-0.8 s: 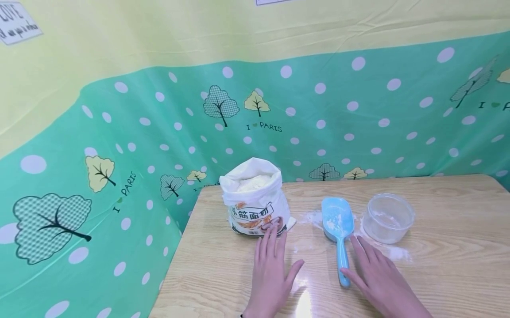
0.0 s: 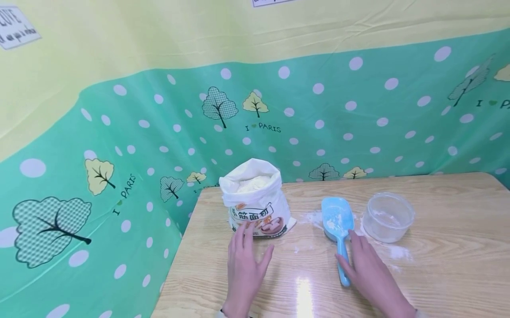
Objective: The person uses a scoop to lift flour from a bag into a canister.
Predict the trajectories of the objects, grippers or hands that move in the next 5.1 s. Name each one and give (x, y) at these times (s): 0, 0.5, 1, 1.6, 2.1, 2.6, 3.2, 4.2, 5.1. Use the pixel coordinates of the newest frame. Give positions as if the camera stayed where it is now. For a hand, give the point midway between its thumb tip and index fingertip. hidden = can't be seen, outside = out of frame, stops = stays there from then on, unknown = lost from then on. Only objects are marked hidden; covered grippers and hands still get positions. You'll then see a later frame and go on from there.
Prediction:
light blue plastic scoop: (338, 229) (338, 229) (339, 230) (338, 228) (337, 227) (337, 228) (332, 228) (328, 212) (320, 192)
left hand: (260, 236) (241, 228) (235, 219) (236, 213) stops
right hand: (343, 246) (343, 246) (342, 248) (342, 249) (347, 245) (348, 248) (344, 250) (341, 226) (338, 210)

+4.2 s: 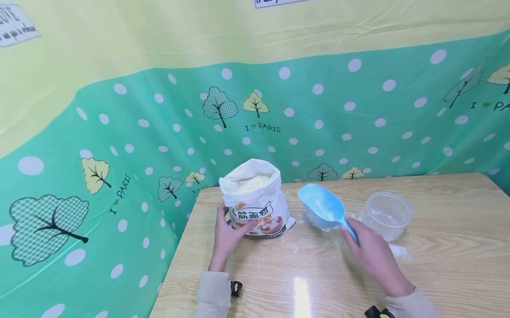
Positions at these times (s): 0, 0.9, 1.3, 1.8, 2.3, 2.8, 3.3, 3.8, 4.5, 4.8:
light blue plastic scoop: (328, 211) (321, 191) (318, 179) (314, 172) (308, 167) (297, 169) (291, 165) (290, 166) (284, 174) (281, 173)
right hand: (341, 225) (338, 209) (339, 196) (338, 189) (331, 180) (318, 173) (302, 163) (297, 162) (292, 169) (285, 168)

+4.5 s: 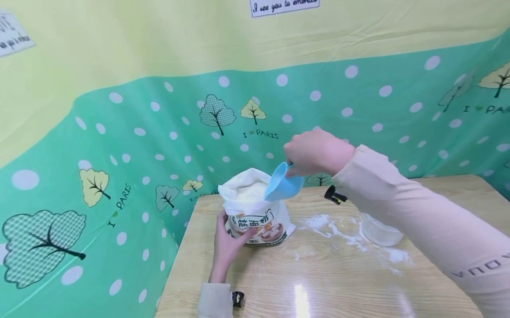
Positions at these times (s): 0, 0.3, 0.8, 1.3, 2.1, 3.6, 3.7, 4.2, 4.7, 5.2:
light blue plastic scoop: (284, 181) (282, 181) (280, 186) (276, 191) (259, 192) (262, 186) (263, 187) (264, 185) (267, 182) (275, 180)
right hand: (293, 176) (286, 175) (278, 178) (275, 181) (256, 191) (276, 188) (277, 189) (278, 190) (282, 188) (291, 186)

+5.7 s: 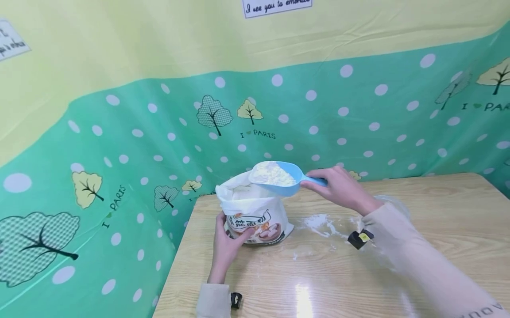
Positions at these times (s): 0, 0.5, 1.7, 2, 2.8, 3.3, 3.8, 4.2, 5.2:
light blue plastic scoop: (283, 178) (295, 179) (331, 178) (339, 177) (363, 181) (380, 183) (395, 192) (409, 200) (426, 214)
right hand: (299, 187) (312, 188) (352, 183) (361, 184) (386, 190) (405, 191) (424, 200) (440, 208) (457, 219)

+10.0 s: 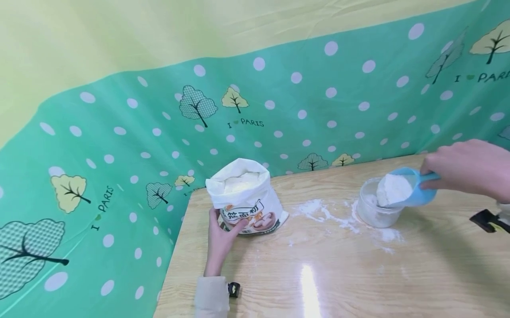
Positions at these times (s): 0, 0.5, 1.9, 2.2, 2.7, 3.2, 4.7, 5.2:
light blue plastic scoop: (411, 187) (411, 187) (411, 185) (410, 184) (409, 183) (410, 182) (376, 166) (343, 161)
right hand: (427, 190) (427, 188) (426, 186) (424, 184) (424, 182) (429, 181) (399, 172) (366, 166)

